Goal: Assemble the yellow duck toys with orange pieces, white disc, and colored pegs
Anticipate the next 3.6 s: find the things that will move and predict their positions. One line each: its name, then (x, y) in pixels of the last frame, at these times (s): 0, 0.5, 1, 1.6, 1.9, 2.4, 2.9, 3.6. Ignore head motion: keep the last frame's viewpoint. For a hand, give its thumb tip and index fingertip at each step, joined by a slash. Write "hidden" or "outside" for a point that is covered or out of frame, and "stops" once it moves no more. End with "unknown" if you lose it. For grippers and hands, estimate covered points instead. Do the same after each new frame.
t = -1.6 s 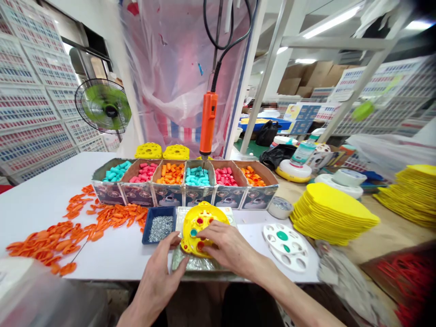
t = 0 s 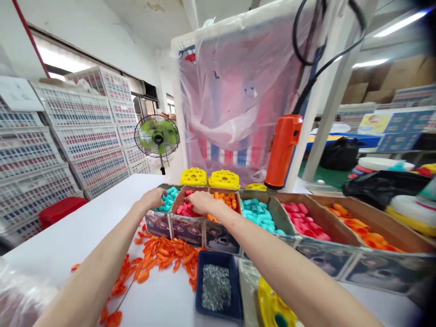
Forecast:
teal peg: hidden hidden hidden hidden hidden outside outside (327, 324)
pinkish-red peg: hidden hidden (209, 209) (321, 317) outside outside outside outside
right hand: (188, 209)/(189, 204) (185, 204)/(185, 199) (208, 215)/(203, 208) (329, 325)/(314, 311) outside outside outside outside

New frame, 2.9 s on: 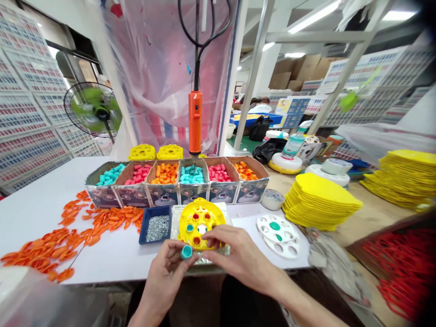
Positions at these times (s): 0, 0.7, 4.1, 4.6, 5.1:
teal peg: (187, 252) (216, 226) (213, 223) stops
red cord: hidden hidden hidden (429, 244) (258, 259)
left hand: (193, 257)/(187, 252) (189, 252)/(187, 240) unknown
right hand: (201, 254)/(200, 244) (219, 230)/(214, 225) (404, 283)/(387, 274) outside/(428, 240) unknown

